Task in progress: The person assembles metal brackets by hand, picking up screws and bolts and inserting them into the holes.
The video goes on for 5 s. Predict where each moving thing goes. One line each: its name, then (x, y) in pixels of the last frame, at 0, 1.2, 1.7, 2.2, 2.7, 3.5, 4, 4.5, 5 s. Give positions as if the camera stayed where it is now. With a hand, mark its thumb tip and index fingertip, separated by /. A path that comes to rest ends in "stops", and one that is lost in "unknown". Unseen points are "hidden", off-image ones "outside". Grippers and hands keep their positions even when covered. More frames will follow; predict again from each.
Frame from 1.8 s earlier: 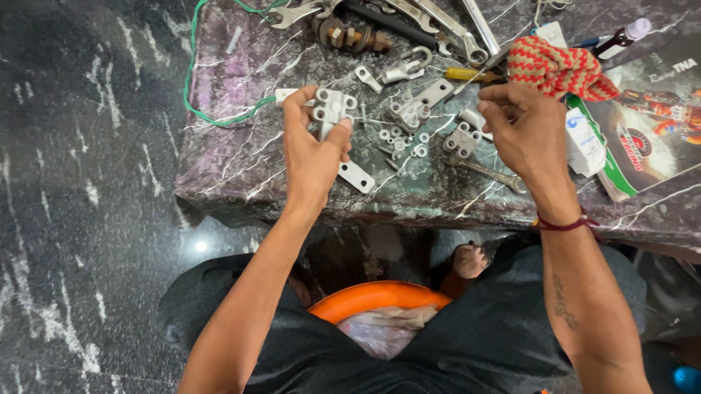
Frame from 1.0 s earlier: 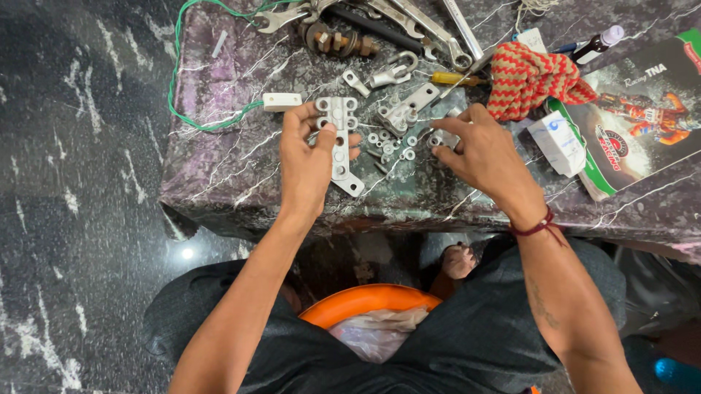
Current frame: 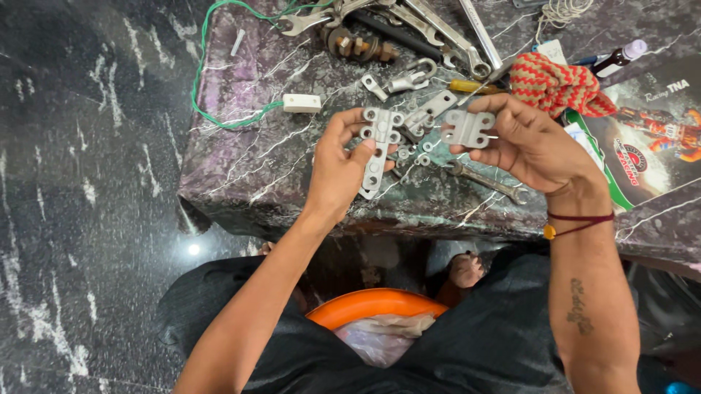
T-shaped silver metal bracket: (378, 148) (379, 152) (380, 161) (383, 164) (382, 166) (395, 168) (390, 168) (394, 152) (401, 154)
four-hole silver clamp plate: (468, 129) (421, 125) (401, 130) (398, 132) (396, 135) (401, 133) (396, 136) (400, 136) (405, 139)
left hand: (371, 140)/(370, 112) (352, 128)/(385, 123) (362, 124)/(391, 141) (366, 129)/(397, 148) (367, 131)/(399, 145) (390, 150)/(390, 135) (390, 173)/(397, 114) (404, 160)/(398, 113) (409, 168)/(407, 124)
right hand: (505, 113)/(473, 110) (422, 147)/(426, 102) (403, 156)/(435, 104) (402, 161)/(436, 102) (400, 164)/(426, 108) (414, 156)/(414, 121) (406, 162)/(414, 116) (412, 155)/(435, 107) (412, 156)/(464, 126)

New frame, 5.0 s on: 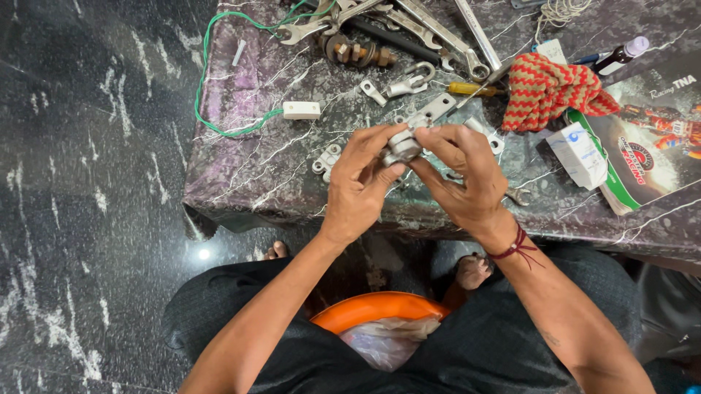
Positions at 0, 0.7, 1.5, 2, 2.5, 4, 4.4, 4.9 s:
T-shaped silver metal bracket: (399, 156) (405, 158) (387, 165) (377, 146) (374, 159) (332, 140) (346, 149) (369, 163)
four-hole silver clamp plate: (402, 142) (403, 142) (391, 139) (442, 121) (442, 113) (328, 113) (344, 124) (377, 132)
small steel bolt: hidden hidden hidden hidden hidden (386, 160) (391, 160) (407, 134)
left hand: (407, 170)/(405, 127) (401, 170)/(403, 137) (399, 160)/(384, 115) (383, 144)/(358, 102) (375, 132)/(405, 143) (329, 115)/(338, 107) (347, 123)/(350, 117) (368, 133)/(387, 126)
right hand: (411, 158)/(458, 128) (419, 153)/(424, 126) (406, 166)/(407, 121) (437, 136)/(435, 97) (475, 111)/(446, 86) (450, 115)/(448, 99) (396, 169)/(399, 160) (418, 137)/(417, 130)

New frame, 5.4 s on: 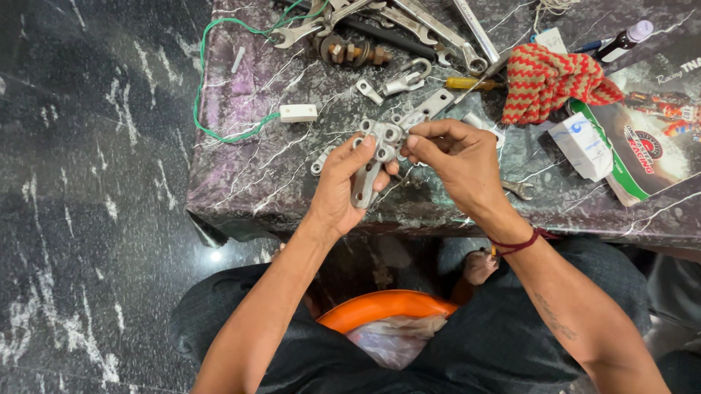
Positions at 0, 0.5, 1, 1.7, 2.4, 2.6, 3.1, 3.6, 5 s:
T-shaped silver metal bracket: (369, 169) (379, 165) (366, 157) (379, 172) (386, 176) (387, 175) (385, 176) (385, 176) (373, 175)
four-hole silver clamp plate: (378, 139) (384, 140) (367, 128) (382, 145) (391, 151) (391, 152) (391, 151) (390, 152) (382, 150)
small steel bolt: (404, 139) (402, 136) (385, 124) (398, 142) (402, 144) (403, 145) (406, 147) (409, 150) (402, 148)
left hand: (367, 136)/(390, 142) (388, 141)/(394, 132) (373, 134)/(374, 111) (390, 155)/(388, 130) (402, 164)/(393, 135) (403, 164)/(396, 137) (398, 160)/(396, 140) (398, 161)/(399, 144) (381, 151)/(392, 144)
right hand: (415, 140)/(412, 134) (424, 146)/(416, 120) (453, 127)/(445, 87) (435, 153)/(441, 144) (423, 145)/(415, 137) (421, 147)/(413, 139) (427, 141)/(416, 132) (414, 156)/(410, 139) (413, 156)/(403, 135)

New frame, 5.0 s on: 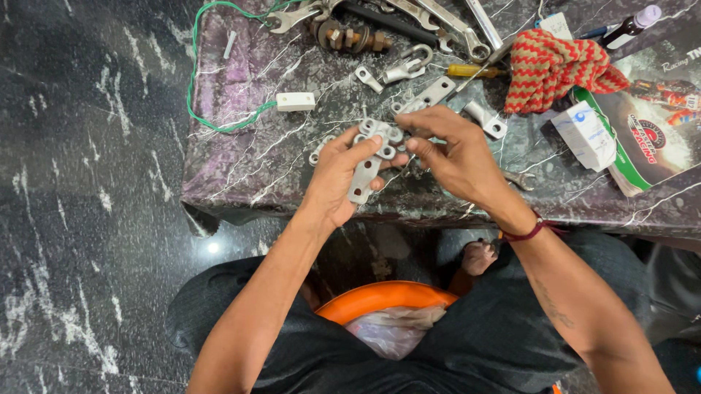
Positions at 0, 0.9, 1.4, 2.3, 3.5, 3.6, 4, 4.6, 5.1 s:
small steel bolt: (399, 136) (403, 138) (405, 139) (404, 136) (398, 133) (399, 134) (402, 133) (402, 135) (438, 115)
left hand: (377, 139)/(388, 131) (393, 153)/(396, 145) (387, 143)/(397, 134) (386, 141)/(396, 129) (380, 139)/(389, 124) (381, 139)/(390, 125) (382, 138)/(391, 119) (388, 143)/(392, 118) (380, 136)/(390, 117)
right hand: (410, 144)/(400, 122) (405, 161)/(409, 142) (432, 117)/(415, 137) (442, 109)/(442, 106) (436, 142)/(397, 136) (437, 141)/(397, 135) (439, 113)/(430, 101) (407, 150)/(408, 128) (457, 107)/(448, 107)

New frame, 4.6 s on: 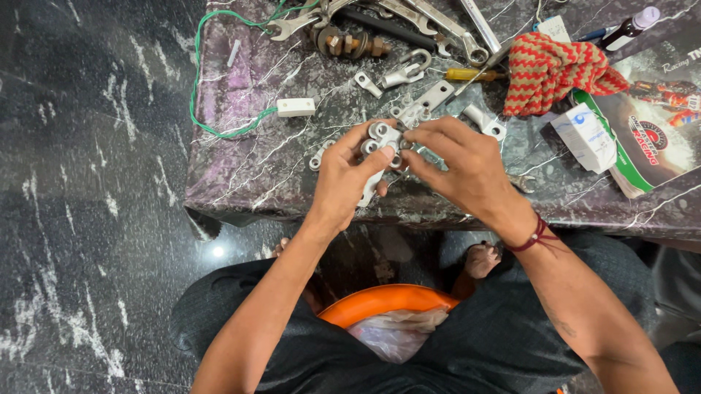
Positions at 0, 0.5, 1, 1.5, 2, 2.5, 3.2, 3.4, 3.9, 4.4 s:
small steel bolt: (404, 142) (440, 121) (418, 130) (407, 136) (406, 144) (412, 135) (409, 141) (408, 148) hidden hidden
left hand: (390, 150)/(394, 125) (382, 143)/(392, 124) (367, 135)/(382, 119) (369, 136)/(380, 121) (377, 140)/(384, 123) (371, 138)/(384, 122) (388, 150)/(395, 133) (387, 153)/(378, 122) (389, 156)/(380, 130) (390, 152)/(380, 121)
right hand: (409, 156)/(409, 135) (458, 114)/(450, 113) (433, 128)/(424, 121) (428, 134)/(417, 126) (413, 150)/(411, 138) (415, 141)/(410, 126) (418, 150)/(419, 136) (414, 155)/(412, 139) (408, 169)/(401, 153) (447, 114)/(457, 101)

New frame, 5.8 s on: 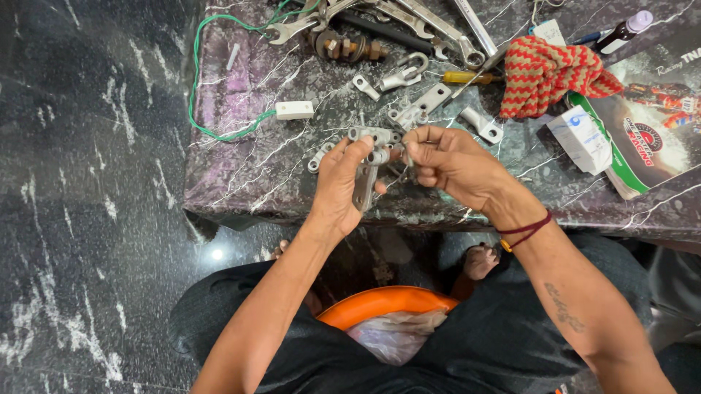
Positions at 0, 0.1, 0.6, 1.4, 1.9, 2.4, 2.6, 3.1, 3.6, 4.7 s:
four-hole silver clamp plate: (371, 141) (370, 142) (374, 149) (363, 141) (357, 138) (363, 141) (362, 139) (358, 139) (357, 139) (365, 143)
small steel bolt: (406, 155) (409, 151) (403, 152) (411, 144) (415, 147) (403, 145) (401, 141) (395, 140) (394, 144) (409, 132)
left hand: (365, 142)/(377, 137) (367, 138)/(377, 132) (375, 146)/(382, 140) (364, 139)/(372, 131) (358, 134)/(363, 127) (362, 138)/(370, 132) (362, 136)/(368, 130) (361, 135)/(364, 125) (360, 136)/(363, 125) (367, 142)/(371, 129)
right hand: (409, 145)/(405, 149) (413, 144)/(402, 144) (403, 150)/(413, 150) (434, 137)/(426, 130) (427, 156)/(414, 139) (420, 135)/(411, 138) (419, 133)/(409, 136) (414, 135)/(408, 133) (407, 140)/(408, 139) (429, 129)/(417, 126)

